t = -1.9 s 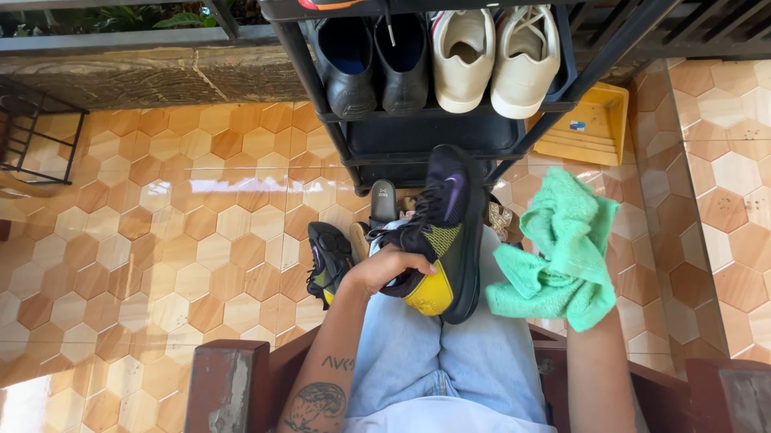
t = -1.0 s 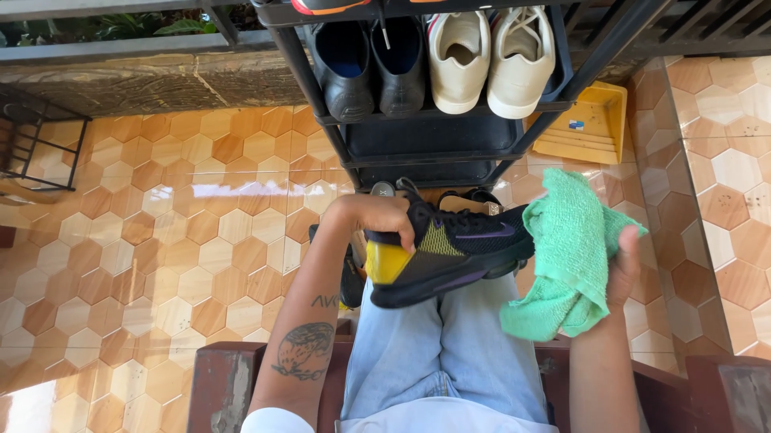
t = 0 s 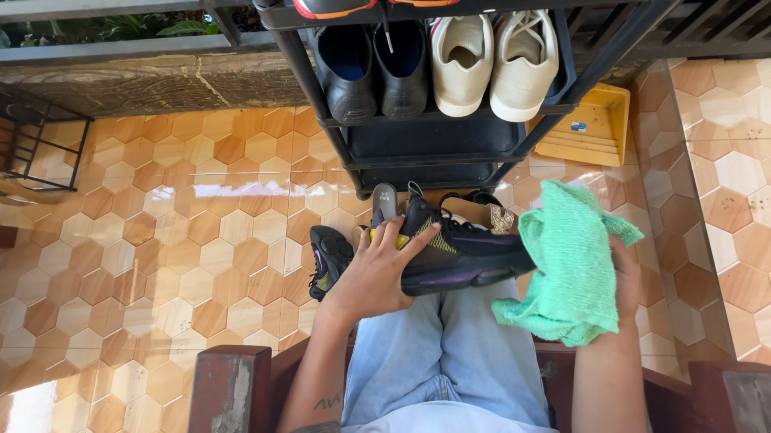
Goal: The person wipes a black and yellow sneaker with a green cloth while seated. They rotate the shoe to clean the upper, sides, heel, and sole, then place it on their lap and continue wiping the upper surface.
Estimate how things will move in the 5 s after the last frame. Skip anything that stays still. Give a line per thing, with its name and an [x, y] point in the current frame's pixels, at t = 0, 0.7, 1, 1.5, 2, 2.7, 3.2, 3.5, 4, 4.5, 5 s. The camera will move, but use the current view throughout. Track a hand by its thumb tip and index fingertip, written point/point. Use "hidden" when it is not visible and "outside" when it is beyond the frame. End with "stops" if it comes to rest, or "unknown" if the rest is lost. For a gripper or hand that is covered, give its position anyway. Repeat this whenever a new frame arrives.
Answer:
black and yellow sneaker: [448, 250] [439, 269] [439, 269] [439, 269] [439, 269] [439, 269] [439, 269] [439, 269] [439, 269] [439, 269] [450, 262]
green cloth: [569, 265] [527, 236] [532, 223] [537, 239] [581, 275] [485, 253] [500, 218] [494, 244] [528, 222] [560, 247] [560, 245]
left hand: [409, 301]/[434, 226] [460, 237]/[452, 231] [432, 212]/[426, 213] [453, 225]/[452, 220] [411, 367]/[439, 297] [481, 154]/[473, 154] [496, 227]/[438, 130] [490, 281]/[503, 203] [500, 217]/[495, 187] [477, 213]/[469, 190] [451, 228]/[419, 209]
right hand: [584, 225]/[576, 219] [591, 209]/[593, 187] [601, 175]/[594, 201] [604, 210]/[574, 192] outside [567, 237]/[479, 211] [501, 224]/[527, 179] [520, 219]/[526, 184] [525, 211]/[538, 196] [549, 238]/[562, 193] [553, 227]/[568, 215]

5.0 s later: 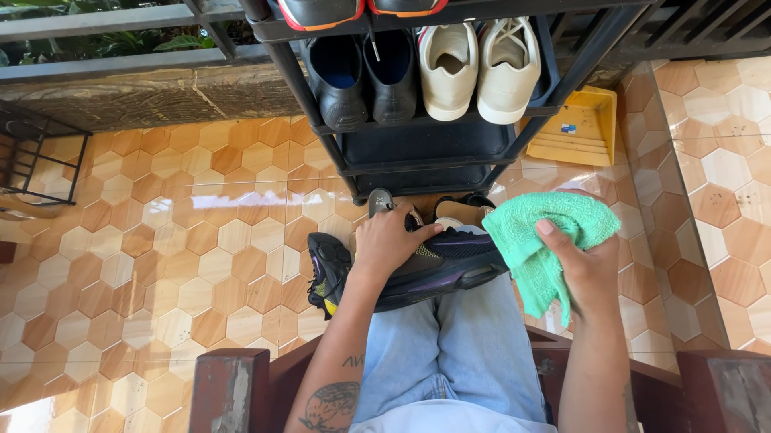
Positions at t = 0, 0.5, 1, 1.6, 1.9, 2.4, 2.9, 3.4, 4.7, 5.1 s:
black and yellow sneaker: [440, 259] [432, 250] [428, 248] [424, 244] [423, 233] [417, 227] stops
green cloth: [546, 241] [541, 240] [477, 257] [478, 241] [477, 246] [462, 247] [485, 235] [480, 241] [504, 229] [499, 231]
left hand: [442, 228]/[412, 212] [420, 215]/[414, 214] [423, 215]/[409, 204] [419, 298]/[406, 229] [400, 280]/[412, 226] [396, 276]/[405, 226] [397, 273]/[402, 224] [399, 270]/[399, 221] [400, 275]/[403, 221] [448, 224]/[447, 204]
right hand: [539, 224]/[552, 211] [534, 241]/[540, 228] [468, 283]/[446, 262] [468, 255]/[464, 234] [468, 276]/[456, 244] [457, 262]/[444, 246] [475, 244]/[473, 224] [467, 258]/[464, 248] [493, 243]/[495, 219] [480, 247]/[488, 230]

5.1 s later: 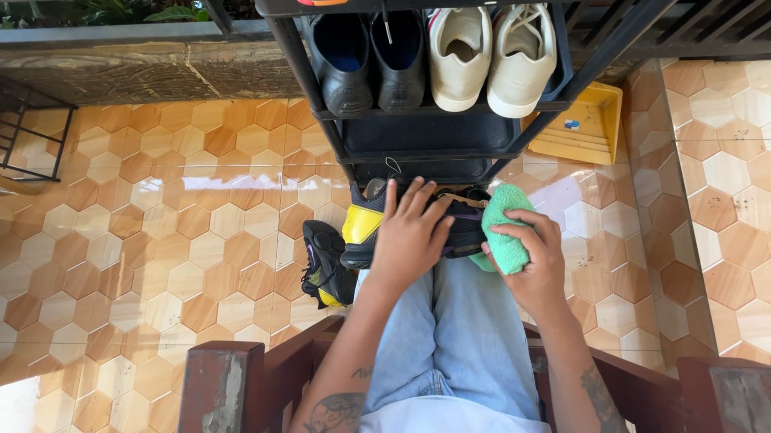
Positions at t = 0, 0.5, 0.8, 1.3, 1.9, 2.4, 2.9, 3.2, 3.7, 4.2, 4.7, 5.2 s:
green cloth: [506, 229] [489, 245] [523, 241] [500, 237] [520, 231] [503, 226] [470, 240] [469, 239] [508, 232] [569, 219] [504, 212] [511, 216]
left hand: [453, 219]/[452, 199] [460, 222]/[450, 225] [461, 219]/[451, 226] [459, 212]/[448, 219] [463, 217]/[451, 222] [459, 262]/[440, 208] [432, 262]/[433, 215] [431, 261]/[431, 215] [434, 260]/[432, 216] [433, 260]/[431, 216] [431, 256]/[428, 212] [434, 264]/[435, 220]
right hand: [484, 245]/[494, 228] [476, 259]/[469, 244] [521, 224]/[527, 210] [482, 248]/[487, 234] [517, 227]/[520, 216] [486, 241]/[489, 227] [463, 262]/[448, 249] [463, 258]/[453, 245] [518, 217]/[524, 203] [592, 216]/[594, 210] [493, 227]/[497, 204] [503, 214]/[509, 199]

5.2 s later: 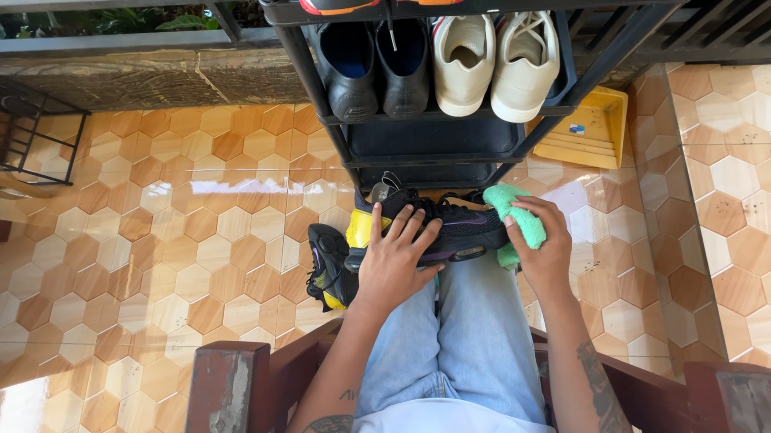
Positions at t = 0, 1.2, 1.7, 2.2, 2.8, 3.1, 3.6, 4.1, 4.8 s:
black and yellow sneaker: [434, 231] [435, 243] [443, 222] [451, 210] [429, 242] [433, 259] [428, 243] [445, 247] [488, 224]
green cloth: [516, 219] [532, 224] [530, 251] [551, 243] [539, 261] [495, 245] [484, 258] [471, 278] [504, 267]
left hand: [439, 266]/[440, 222] [424, 228]/[401, 219] [417, 215]/[393, 232] [362, 183]/[374, 192] [387, 246]/[389, 213] [389, 252]/[398, 218] [410, 205]/[392, 211] [410, 180]/[415, 192] [372, 188]/[380, 188]
right hand: [507, 216]/[513, 202] [532, 213]/[528, 210] [522, 239]/[520, 220] [520, 243]/[566, 222] [556, 255]/[541, 242] [500, 240]/[469, 213] [477, 275]/[473, 221] [464, 252]/[471, 223] [521, 226]/[494, 208]

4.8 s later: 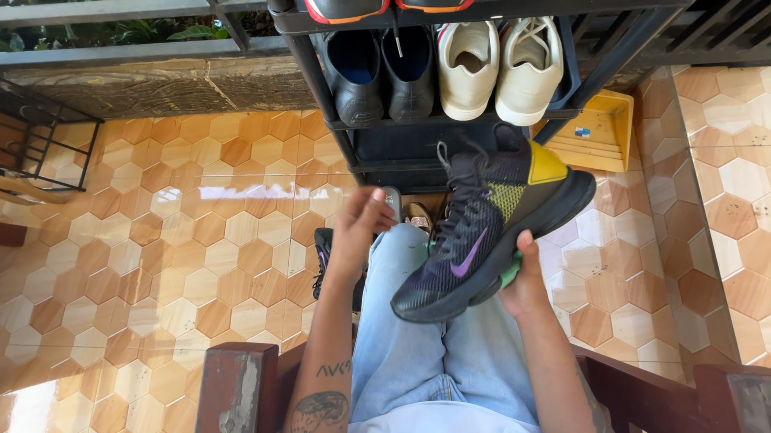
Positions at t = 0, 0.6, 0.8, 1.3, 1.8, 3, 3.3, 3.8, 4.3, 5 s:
black and yellow sneaker: [494, 226] [487, 223] [477, 224] [459, 239] [456, 244] [457, 265] [454, 265] [444, 255] stops
green cloth: [511, 269] [511, 265] [511, 267] [628, 231] [530, 226] [530, 224] [523, 221] [563, 200] [486, 259] [521, 208]
left hand: [379, 191]/[387, 191] [466, 292]/[446, 225] [461, 286]/[436, 221] [414, 267]/[424, 245] [418, 237]/[420, 229] [423, 261]/[424, 254] [451, 260]/[436, 241] [440, 259]/[401, 205] [455, 251]/[412, 204] [460, 256]/[419, 209]
right hand: [527, 228]/[500, 210] [508, 229]/[528, 203] [503, 242]/[535, 206] [609, 233]/[663, 199] [506, 243]/[528, 208] [507, 245]/[531, 206] [503, 245]/[523, 205] [545, 215]/[572, 190] [470, 278]/[468, 253] [504, 220]/[504, 204]

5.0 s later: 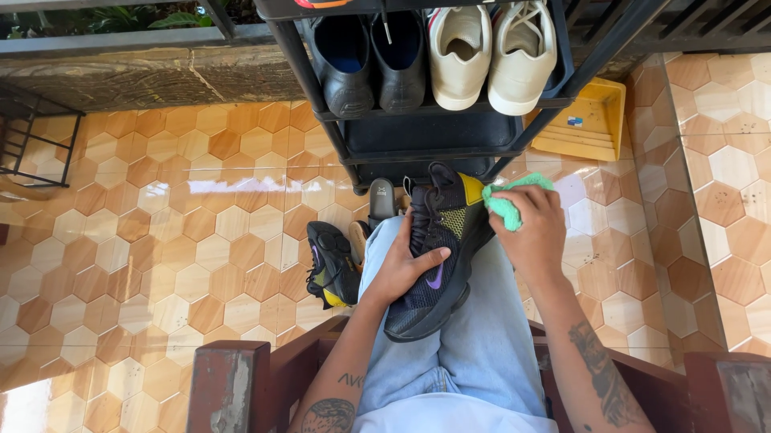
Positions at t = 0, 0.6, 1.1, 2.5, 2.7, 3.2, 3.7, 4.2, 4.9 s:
green cloth: [513, 200] [474, 256] [442, 278] [507, 184] [465, 204] [466, 180] [465, 215] [491, 212] [484, 224]
left hand: [452, 250]/[410, 202] [447, 237]/[406, 199] [436, 236]/[416, 204] [446, 244]/[407, 200] [446, 243]/[413, 197] [454, 247]/[413, 202] [449, 247]/[409, 202] stops
right hand: [496, 212]/[496, 196] [458, 273]/[452, 261] [417, 336]/[412, 323] [481, 201]/[498, 169] [444, 237]/[436, 219] [457, 189]/[460, 172] [464, 246]/[452, 244] [484, 231]/[484, 215] [482, 231]/[492, 218]

